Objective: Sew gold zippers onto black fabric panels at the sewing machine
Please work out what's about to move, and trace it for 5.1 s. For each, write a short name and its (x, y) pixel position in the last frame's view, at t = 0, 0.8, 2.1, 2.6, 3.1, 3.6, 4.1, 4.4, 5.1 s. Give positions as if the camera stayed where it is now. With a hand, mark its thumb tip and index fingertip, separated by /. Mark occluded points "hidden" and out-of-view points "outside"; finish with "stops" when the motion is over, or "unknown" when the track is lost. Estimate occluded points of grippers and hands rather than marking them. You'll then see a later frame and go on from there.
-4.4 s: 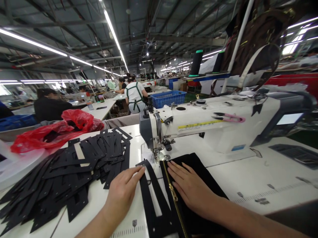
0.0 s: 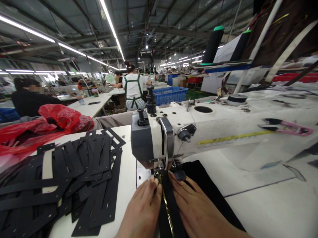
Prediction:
black fabric panel with gold zipper: (204, 190) (202, 191) (207, 211) (203, 196) (197, 187) (192, 195) (195, 194) (197, 192) (197, 188)
black slotted zipper trim piece: (167, 208) (167, 210) (168, 209) (166, 197) (164, 186) (164, 196) (167, 195) (165, 198) (166, 192)
left hand: (155, 200)/(164, 187) (157, 193)/(164, 184) (153, 212)/(164, 202) (154, 195)/(162, 191) (153, 192)/(162, 186) (154, 204)/(162, 194) (155, 201)/(165, 190) (152, 206)/(163, 190) (160, 208)/(165, 198)
right hand: (181, 207)/(159, 185) (177, 205)/(158, 185) outside unknown

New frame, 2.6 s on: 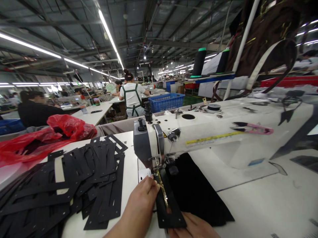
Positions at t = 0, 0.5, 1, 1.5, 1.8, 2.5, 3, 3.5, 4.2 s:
black fabric panel with gold zipper: (196, 190) (191, 183) (187, 190) (191, 190) (190, 186) (191, 184) (188, 175) (185, 169) (184, 168)
black slotted zipper trim piece: (165, 193) (163, 184) (164, 193) (167, 193) (164, 194) (164, 188) (162, 179) (161, 174) (160, 175)
left hand: (155, 191)/(162, 188) (154, 190)/(162, 185) (155, 201)/(162, 192) (156, 197)/(164, 188) (153, 202)/(162, 187) (159, 200)/(164, 194) (156, 189)/(162, 185) (152, 185)/(161, 178) (155, 185)/(163, 183)

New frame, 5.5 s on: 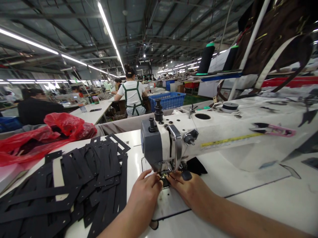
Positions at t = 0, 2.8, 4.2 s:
black fabric panel with gold zipper: (191, 167) (213, 219) (203, 220)
black slotted zipper trim piece: (165, 177) (185, 179) (192, 169)
left hand: (161, 184)/(164, 185) (164, 195)/(170, 190) (163, 185)/(167, 186)
right hand: (175, 180)/(166, 182) (190, 177)/(193, 181) (173, 186)/(165, 180)

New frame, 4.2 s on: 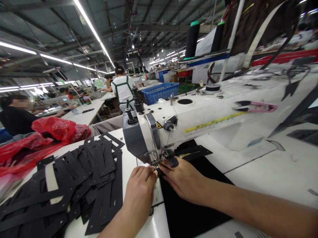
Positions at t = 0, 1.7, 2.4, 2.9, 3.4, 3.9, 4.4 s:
black fabric panel with gold zipper: (194, 202) (186, 205) (186, 230) (207, 208) (197, 200) (198, 196) (192, 188)
black slotted zipper trim piece: (183, 156) (175, 200) (175, 184) (171, 206) (172, 211) (170, 203) (170, 199)
left hand: (156, 175)/(160, 176) (154, 201)/(162, 197) (172, 189)/(179, 190) (161, 234)/(173, 233) (157, 200)/(166, 193) (160, 208)/(167, 187) (158, 205)/(159, 179)

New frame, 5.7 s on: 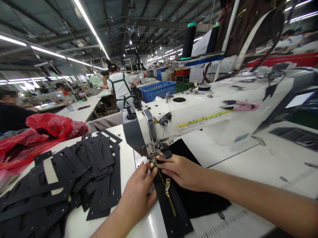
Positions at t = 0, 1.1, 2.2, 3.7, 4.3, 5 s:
black fabric panel with gold zipper: (191, 185) (187, 182) (184, 170) (179, 158) (177, 158) (178, 152)
black slotted zipper trim piece: (167, 190) (161, 182) (158, 172) (157, 164) (155, 166) (154, 161)
left hand: (152, 186)/(160, 170) (163, 213)/(173, 210) (160, 197)/(166, 192) (153, 174)/(158, 174) (149, 178)/(156, 177) (150, 173)/(157, 171)
right hand: (164, 172)/(156, 171) (179, 223)/(170, 222) (167, 183)/(158, 168) (158, 156)/(160, 159) (165, 180)/(155, 175) (162, 170)/(153, 168)

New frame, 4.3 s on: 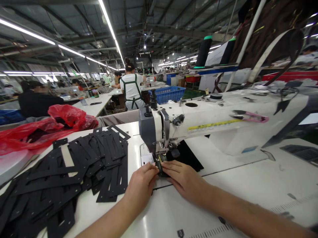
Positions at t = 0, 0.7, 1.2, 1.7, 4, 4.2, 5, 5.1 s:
black fabric panel with gold zipper: (183, 159) (183, 153) (183, 154) (184, 152) (200, 179) (195, 182) (189, 190) (188, 191)
black slotted zipper trim piece: (160, 163) (160, 159) (160, 161) (160, 161) (180, 159) (177, 158) (184, 155) (184, 155)
left hand: (154, 173)/(161, 173) (156, 169)/(163, 168) (158, 170)/(162, 168) (157, 163)/(159, 164) (193, 196)/(194, 192) (158, 171)/(160, 166) (158, 169)/(162, 166) (158, 168)/(162, 166)
right hand: (169, 177)/(160, 171) (167, 168)/(159, 165) (171, 165)/(162, 163) (162, 167)/(160, 164) unknown

